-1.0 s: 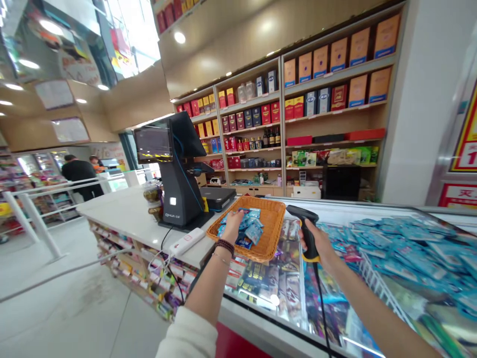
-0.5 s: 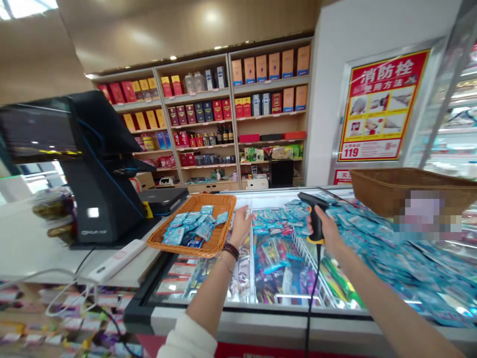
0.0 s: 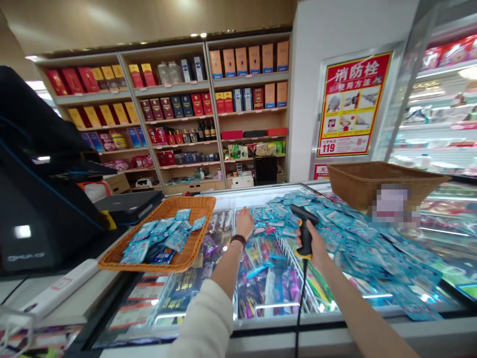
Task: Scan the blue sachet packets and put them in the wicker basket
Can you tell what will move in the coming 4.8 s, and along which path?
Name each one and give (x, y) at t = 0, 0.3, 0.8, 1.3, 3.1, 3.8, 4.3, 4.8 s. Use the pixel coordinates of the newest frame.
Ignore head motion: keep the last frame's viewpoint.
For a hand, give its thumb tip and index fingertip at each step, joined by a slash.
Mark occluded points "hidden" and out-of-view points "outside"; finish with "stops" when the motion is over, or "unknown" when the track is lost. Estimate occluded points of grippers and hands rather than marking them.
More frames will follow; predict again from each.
black and yellow barcode scanner: (306, 227) (297, 230) (270, 236) (267, 245) hidden (300, 228) (292, 234) (290, 234)
blue sachet packet: hidden (253, 224) (234, 223) (233, 224) (178, 219) hidden hidden hidden
left hand: (251, 219)/(250, 210) (254, 232)/(247, 221) (232, 230)/(232, 227) (232, 229)/(231, 226) (187, 220)/(185, 215) (246, 230)/(249, 221) (248, 236)/(251, 222) (253, 225)/(247, 224)
right hand: (303, 219)/(298, 224) (294, 221)/(290, 227) (267, 229)/(268, 239) (264, 238)/(265, 247) unknown

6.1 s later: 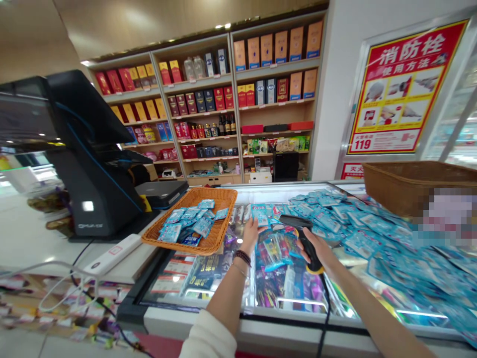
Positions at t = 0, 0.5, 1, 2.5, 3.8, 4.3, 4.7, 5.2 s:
black and yellow barcode scanner: (303, 236) hidden hidden (312, 226) (290, 230) (265, 208) (254, 210) (325, 217)
blue sachet packet: (260, 216) (217, 199) hidden hidden hidden hidden hidden hidden
blue sachet packet: hidden hidden hidden hidden (263, 215) (231, 210) (204, 206) hidden
left hand: (260, 213)/(262, 218) (218, 198)/(217, 204) (216, 197)/(213, 194) unknown

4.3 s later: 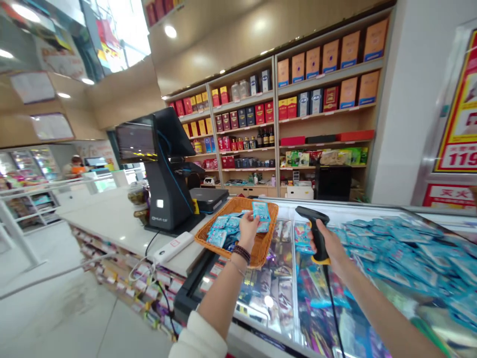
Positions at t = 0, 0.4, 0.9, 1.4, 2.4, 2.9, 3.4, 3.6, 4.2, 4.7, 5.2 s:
black and yellow barcode scanner: (316, 229) (303, 229) (408, 255) (388, 271) (385, 272) (354, 235) (298, 227) (334, 230) (396, 260) (379, 258) (372, 268)
blue sachet packet: (273, 224) (247, 215) hidden hidden hidden hidden hidden hidden hidden hidden hidden
blue sachet packet: hidden hidden (330, 248) (332, 240) (328, 239) (288, 216) (245, 215) hidden hidden hidden hidden
blue sachet packet: hidden hidden hidden hidden hidden hidden hidden hidden (328, 243) (329, 246) (316, 237)
right hand: (314, 218)/(312, 231) (300, 219)/(299, 231) (409, 244)/(392, 251) (387, 256)/(380, 272) (387, 263)/(377, 277) (354, 226)/(346, 235) (295, 218)/(292, 228) (331, 221)/(326, 230) (396, 248)/(381, 255) (377, 245)/(368, 256) (373, 255)/(366, 274)

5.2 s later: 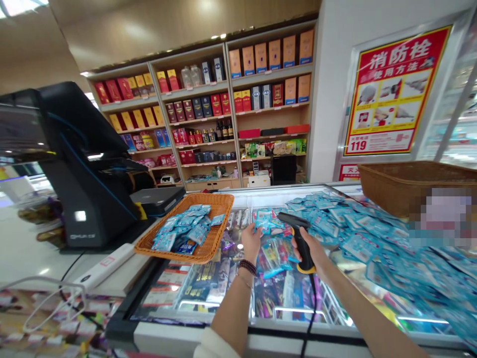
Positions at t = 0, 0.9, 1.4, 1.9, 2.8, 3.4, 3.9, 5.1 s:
black and yellow barcode scanner: (299, 236) (297, 238) (281, 215) (239, 219) (352, 234) (330, 229) (283, 233) (280, 238)
blue sachet packet: (264, 220) (265, 219) (245, 211) (196, 213) hidden hidden hidden hidden
blue sachet packet: hidden hidden hidden hidden hidden (281, 226) (260, 220) (255, 220)
left hand: (264, 226)/(262, 229) (264, 227)/(262, 231) (249, 214)/(246, 219) (190, 208)/(187, 206) (311, 226)/(304, 212) (279, 232)/(282, 229) (257, 228)/(257, 229) (256, 226)/(252, 229)
right hand: (298, 226)/(296, 242) (293, 228)/(291, 239) (278, 207)/(275, 217) (235, 208)/(238, 220) (352, 221)/(341, 229) (328, 217)/(324, 229) (283, 225)/(280, 235) (279, 233)/(278, 244)

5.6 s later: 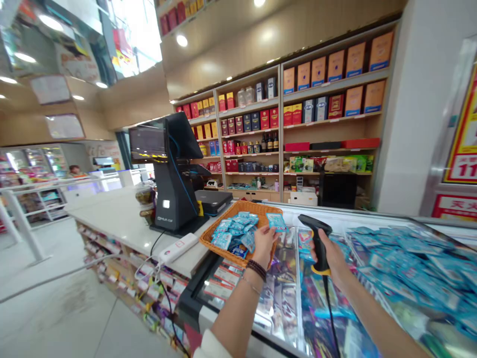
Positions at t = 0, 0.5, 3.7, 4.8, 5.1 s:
black and yellow barcode scanner: (317, 237) (300, 236) hidden (396, 276) (384, 277)
blue sachet packet: (277, 222) (249, 221) hidden hidden hidden
blue sachet packet: hidden hidden hidden (336, 245) (319, 239)
left hand: (280, 223)/(276, 229) (250, 215)/(247, 215) unknown
right hand: (315, 228)/(313, 240) (295, 224)/(296, 238) unknown

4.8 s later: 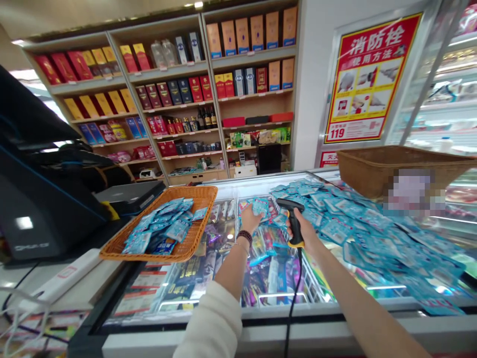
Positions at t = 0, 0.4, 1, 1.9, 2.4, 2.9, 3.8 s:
black and yellow barcode scanner: (293, 218) (285, 222) (281, 226) (258, 207) (219, 211) (291, 205) (281, 221)
blue sachet packet: (260, 207) (247, 207) (246, 207) (210, 198) (173, 210) hidden hidden
left hand: (262, 213)/(258, 207) (248, 208)/(246, 209) (248, 210)/(245, 208) (213, 199)/(210, 205) (164, 204)/(158, 205) (248, 212)/(244, 208) (259, 213)/(253, 207)
right hand: (292, 205)/(288, 215) (282, 208)/(281, 221) (278, 217)/(278, 228) (254, 197)/(255, 210) (211, 200)/(217, 216) (287, 194)/(284, 205) (276, 210)/(278, 225)

